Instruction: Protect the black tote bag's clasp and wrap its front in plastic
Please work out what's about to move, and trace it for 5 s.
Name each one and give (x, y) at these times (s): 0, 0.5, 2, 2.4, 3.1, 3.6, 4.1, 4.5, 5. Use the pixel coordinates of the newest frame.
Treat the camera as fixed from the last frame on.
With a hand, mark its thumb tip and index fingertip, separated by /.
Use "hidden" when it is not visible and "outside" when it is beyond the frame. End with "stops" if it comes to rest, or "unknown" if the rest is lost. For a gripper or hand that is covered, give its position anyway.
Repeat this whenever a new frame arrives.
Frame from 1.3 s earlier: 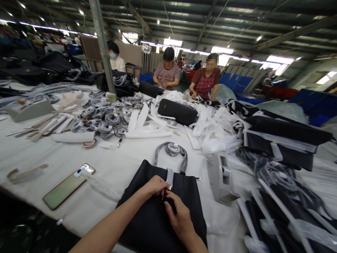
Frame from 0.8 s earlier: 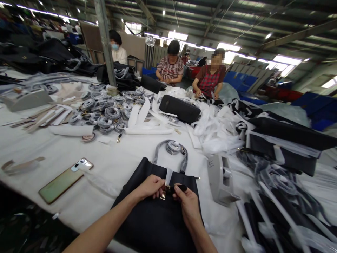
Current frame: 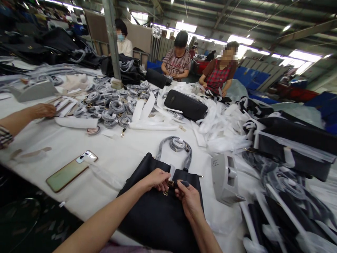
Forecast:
left hand: (172, 175)/(169, 183) (167, 172)/(167, 176) (167, 193)/(165, 197) (170, 196)/(166, 200) (167, 196)/(169, 201) (167, 197)/(168, 202) (167, 194)/(166, 200) (166, 196)/(166, 201) (165, 196)/(165, 200)
right hand: (178, 180)/(177, 181) (169, 200)/(164, 195) (167, 212)/(161, 203) (167, 214)/(163, 204) (169, 192)/(166, 203) (170, 192)/(167, 204) (173, 196)/(167, 192) (170, 197)/(165, 193) (169, 189)/(168, 193)

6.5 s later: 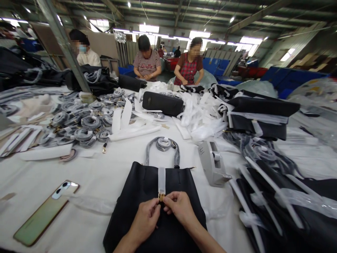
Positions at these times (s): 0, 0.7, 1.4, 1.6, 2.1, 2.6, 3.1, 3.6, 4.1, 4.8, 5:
left hand: (160, 205)/(165, 203) (159, 198)/(160, 204) (155, 200)/(158, 203) (155, 197)/(157, 202) (155, 199)/(158, 200) (155, 199)/(157, 202) (156, 194)/(157, 201) (155, 195)/(157, 191) (157, 197)/(159, 198) (154, 193)/(156, 195) (154, 195)/(156, 197)
right hand: (162, 196)/(163, 200) (160, 197)/(157, 199) (159, 200)/(156, 205) (160, 200)/(157, 204) (160, 199)/(157, 202) (160, 200)/(159, 209) (162, 198)/(159, 204) (162, 198)/(158, 202) (161, 198)/(159, 205) (162, 198)/(159, 206) (162, 200)/(160, 196)

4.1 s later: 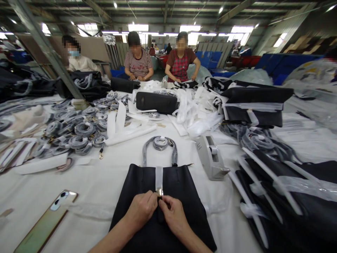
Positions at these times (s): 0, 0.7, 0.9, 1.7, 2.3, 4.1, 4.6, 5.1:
left hand: (155, 198)/(157, 198) (152, 194)/(154, 196) (152, 196)/(154, 198) (160, 193)/(158, 183) (159, 196)/(158, 183) (160, 204)/(157, 198) (159, 209)/(160, 196) (152, 193)/(152, 188)
right hand: (159, 199)/(158, 206) (160, 198)/(158, 206) (160, 201)/(158, 196) (163, 191)/(161, 195) (166, 195)/(164, 199) unknown

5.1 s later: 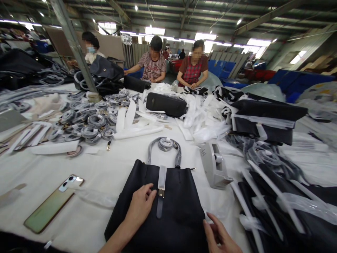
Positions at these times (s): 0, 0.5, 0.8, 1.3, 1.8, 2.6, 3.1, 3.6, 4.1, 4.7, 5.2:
black tote bag: (158, 207) (159, 204) (159, 203) (158, 202) (159, 200) (156, 200) (157, 206) stops
clear plastic wrap strip: (217, 210) (217, 210) (217, 210) (217, 210) (217, 210) (217, 210) (217, 210) (217, 210) (215, 223) (235, 220) (214, 205)
left hand: (155, 189)/(156, 185) (158, 187)/(158, 192) (160, 184)/(159, 190) (160, 187)/(159, 192) (160, 189)/(159, 195) (151, 189)/(158, 189) unknown
right hand: (203, 220)/(204, 211) (170, 188)/(168, 188) (166, 183)/(164, 192) (167, 187)/(166, 195) (166, 189)/(167, 198) (162, 194)/(161, 185) (162, 209)/(161, 198) (167, 213)/(162, 202) (220, 217)/(217, 224) (258, 214)/(248, 218) (184, 199)/(186, 211)

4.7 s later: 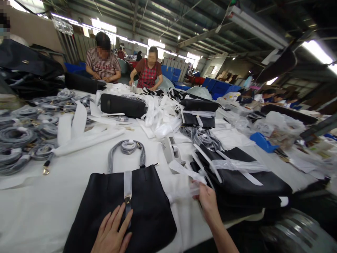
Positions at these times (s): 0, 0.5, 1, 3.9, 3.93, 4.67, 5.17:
black tote bag: (124, 211) (124, 211) (124, 211) (124, 211) (124, 211) (130, 200) (126, 202)
clear plastic wrap strip: (187, 190) (162, 187) (136, 203) hidden hidden (205, 162) (205, 162)
white foam strip: hidden hidden hidden (120, 143) (129, 147) (189, 183) (161, 184)
left hand: (125, 228)/(132, 210) (123, 228)/(131, 207) (119, 228)/(126, 210) (115, 159)/(123, 159) (115, 159)/(123, 159) (156, 203)/(166, 193) (154, 198)/(155, 201)
right hand: (198, 179)/(194, 184) (143, 191)/(148, 201) (116, 204)/(121, 217) unknown

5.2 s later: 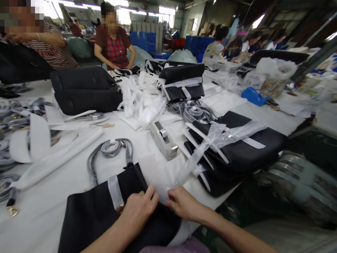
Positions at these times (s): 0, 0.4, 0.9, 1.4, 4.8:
black tote bag: (118, 214) (117, 209) (120, 198) (120, 192) (95, 190)
white foam strip: (155, 181) (159, 187) (164, 189) (159, 184) hidden
left hand: (149, 199)/(152, 200) (151, 195)/(168, 184) (158, 190)/(162, 185) (154, 198)/(159, 183) unknown
right hand: (167, 202)/(173, 206) (172, 205)/(167, 204) (172, 190)/(169, 191) (150, 168)/(152, 173) (135, 119)/(135, 123)

